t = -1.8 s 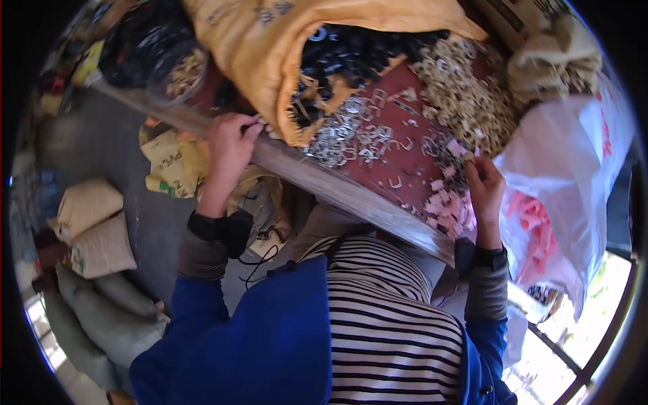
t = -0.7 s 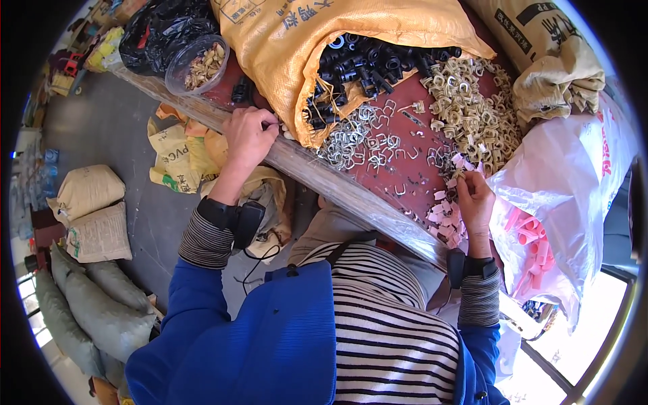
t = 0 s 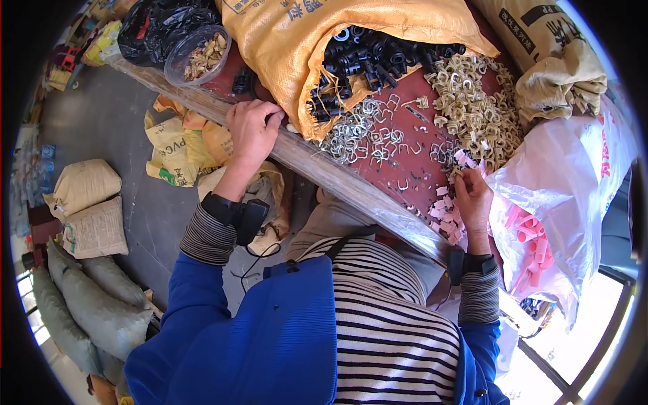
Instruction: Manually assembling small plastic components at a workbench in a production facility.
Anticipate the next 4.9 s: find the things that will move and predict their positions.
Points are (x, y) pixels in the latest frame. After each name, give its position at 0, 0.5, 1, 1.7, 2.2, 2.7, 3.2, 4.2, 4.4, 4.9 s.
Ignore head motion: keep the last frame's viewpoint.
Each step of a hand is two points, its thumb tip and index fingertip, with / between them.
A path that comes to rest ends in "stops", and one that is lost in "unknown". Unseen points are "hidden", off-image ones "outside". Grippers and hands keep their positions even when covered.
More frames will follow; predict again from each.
black plastic valve core: hidden hidden hidden (388, 84) (393, 156) (398, 162) (405, 172) (418, 203) (419, 202) (418, 212)
left hand: (279, 115)/(277, 111) (251, 182)/(248, 181) (381, 142)/(377, 139) (380, 88)/(392, 79) (392, 140)/(402, 143) (393, 143)/(405, 152) (400, 154)/(415, 166) (411, 202)/(421, 204) (409, 201)/(419, 205) (409, 205)/(419, 210)
right hand: (460, 176)/(462, 175) (465, 167)/(468, 165) (464, 177)/(469, 173) (448, 185)/(451, 177) (446, 173)/(448, 170) (445, 179)/(447, 174) (439, 186)/(443, 184) (418, 219)/(419, 211) (418, 218)/(420, 209) (413, 242)/(417, 221)

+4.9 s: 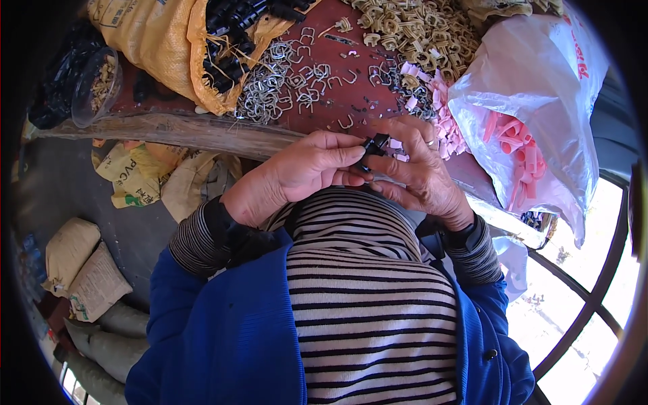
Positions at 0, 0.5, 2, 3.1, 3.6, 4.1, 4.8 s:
black plastic valve core: (372, 151) (359, 140) (324, 99) (386, 130) (383, 139) (392, 151) (373, 136)
left hand: (357, 146)/(373, 148) (346, 135)/(364, 140) (306, 104)/(333, 93) (369, 127)/(384, 126) (368, 137)/(381, 137) (379, 154)/(387, 155) (363, 141)/(373, 141)
right hand: (377, 187)/(373, 162) (388, 138)/(385, 123) (361, 115)/(360, 111) (408, 133)/(404, 138) (394, 146)/(400, 145) (397, 168)/(405, 167) (425, 108)/(432, 103)

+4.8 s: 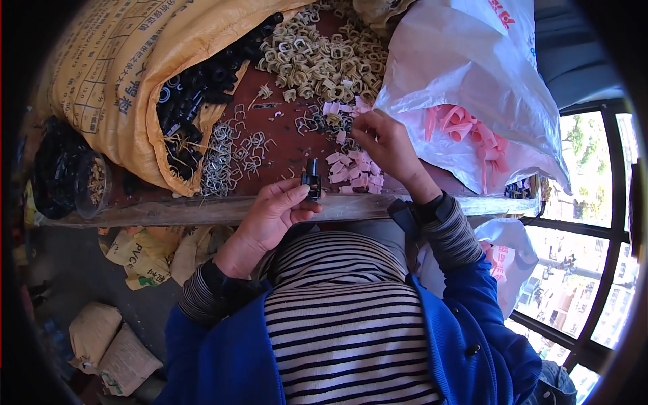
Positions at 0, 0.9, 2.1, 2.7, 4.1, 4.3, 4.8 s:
black plastic valve core: (311, 179) (282, 177) (284, 162) (289, 165) (326, 164) (325, 170) (320, 179)
beige plastic clip: (333, 119) hidden hidden hidden (327, 170) (325, 174) (317, 181)
left hand: (302, 187)/(314, 183) (271, 179)/(285, 172) (269, 165)/(296, 159) (267, 170)/(293, 162) (310, 168)/(325, 166) (308, 172)/(324, 170) (307, 179)/(323, 179)
right hand: (352, 137)/(357, 129) (326, 134)/(332, 128) (308, 165)/(321, 173) (310, 168)/(320, 171) (339, 167)/(334, 163) (337, 172)/(331, 169) (330, 174)/(328, 170)

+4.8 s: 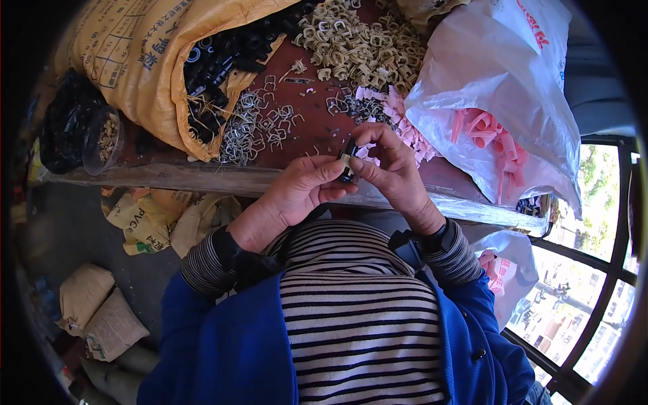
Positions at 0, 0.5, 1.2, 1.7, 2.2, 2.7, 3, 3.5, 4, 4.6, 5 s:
black plastic valve core: (347, 161) (322, 149) (311, 137) (304, 129) (323, 133) (333, 141) (339, 146) (350, 154) (348, 157) (341, 157) (341, 172)
beige plastic clip: (345, 162) (322, 154) (310, 139) (304, 129) (321, 137) (330, 144) (336, 148) (346, 156) (343, 162) hidden hidden
pink plastic tap housing: hidden hidden hidden hidden hidden hidden hidden hidden hidden (517, 168) (368, 181)
small pink plastic button: hidden hidden hidden hidden hidden hidden hidden (345, 153) (342, 160) (334, 158) (340, 173)
left hand: (335, 158)/(349, 162) (315, 151)/(329, 152) (305, 137)/(316, 134) (295, 127)/(308, 125) (302, 137)/(313, 130) (314, 148)/(325, 141) (329, 150)/(343, 155) (339, 148)/(349, 154) (340, 159)/(345, 150) (332, 153)/(339, 149) (343, 169)/(348, 166)
right hand: (358, 157)/(357, 153) (369, 102)/(362, 92) (359, 123)/(364, 111) (333, 145)/(333, 138) (344, 155)/(348, 146) (339, 160)/(349, 151) (345, 171)/(359, 159) (498, 141)/(512, 133) (501, 144)/(515, 135) (537, 166)/(523, 142) (374, 162)/(356, 160)

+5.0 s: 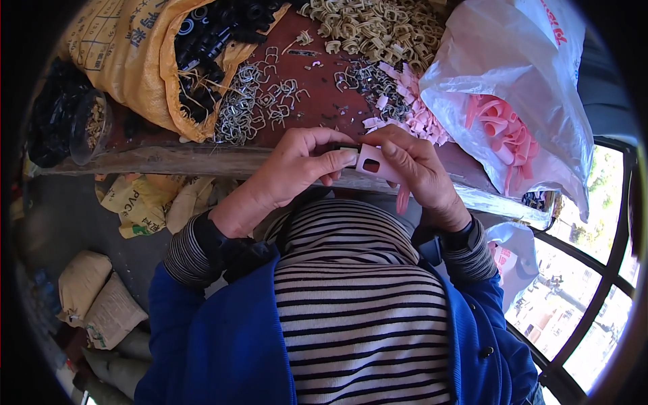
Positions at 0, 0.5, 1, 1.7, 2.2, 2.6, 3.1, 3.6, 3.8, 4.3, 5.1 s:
black plastic valve core: (349, 155) (356, 167) hidden hidden hidden (389, 129) (489, 192) hidden hidden hidden hidden
pink plastic tap housing: (380, 166) (382, 174) (378, 185) (397, 186) (410, 176) (397, 144) (490, 202) hidden hidden hidden hidden
black plastic valve core: hidden hidden hidden hidden hidden hidden hidden hidden hidden (298, 80) (340, 124)
left hand: (353, 153)/(357, 149) (360, 159)/(363, 158) (367, 157)/(370, 150) (395, 187)/(396, 161) (413, 172)/(413, 149) (406, 151)/(398, 109) (382, 146)/(381, 94) (266, 44)/(261, 33) (246, 44)/(242, 36) (293, 78)/(312, 75) (367, 133)/(365, 128)
right hand: (387, 147)/(366, 142) (390, 135)/(366, 143) (368, 222)/(357, 145) (379, 217)/(383, 161) (394, 201)/(401, 152) (383, 166)/(405, 110) (480, 209)/(487, 190) (491, 207)/(498, 196) (435, 149)/(436, 136) (376, 103)/(378, 101) (375, 124)/(368, 116)

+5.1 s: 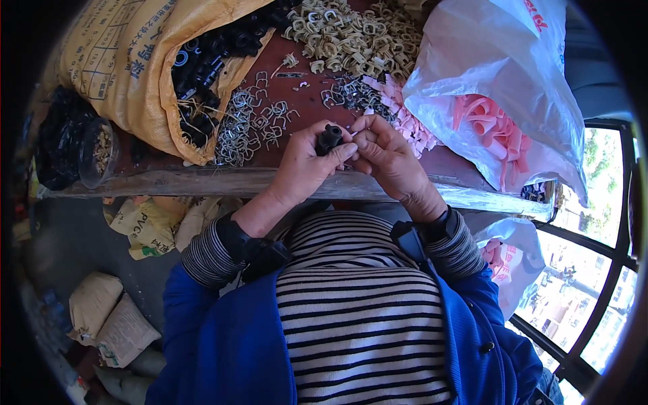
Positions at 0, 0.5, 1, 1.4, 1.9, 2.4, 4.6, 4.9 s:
black plastic valve core: (328, 140) (323, 132) (342, 136) (346, 148) (352, 156) (320, 139) (312, 98) (318, 105)
left hand: (354, 146)/(352, 141) (345, 134)/(345, 136) (331, 134)/(347, 135) (332, 144)/(348, 145) (342, 157)/(356, 156) (305, 140)/(321, 140) (300, 104)/(312, 98) (307, 111)/(318, 105)
right hand: (361, 136)/(354, 129) (353, 145)/(354, 143) (361, 153)/(363, 147) (355, 158)/(353, 152) (358, 168)/(357, 163) (351, 114)/(349, 103) (336, 101)/(340, 110) (341, 108)/(344, 114)

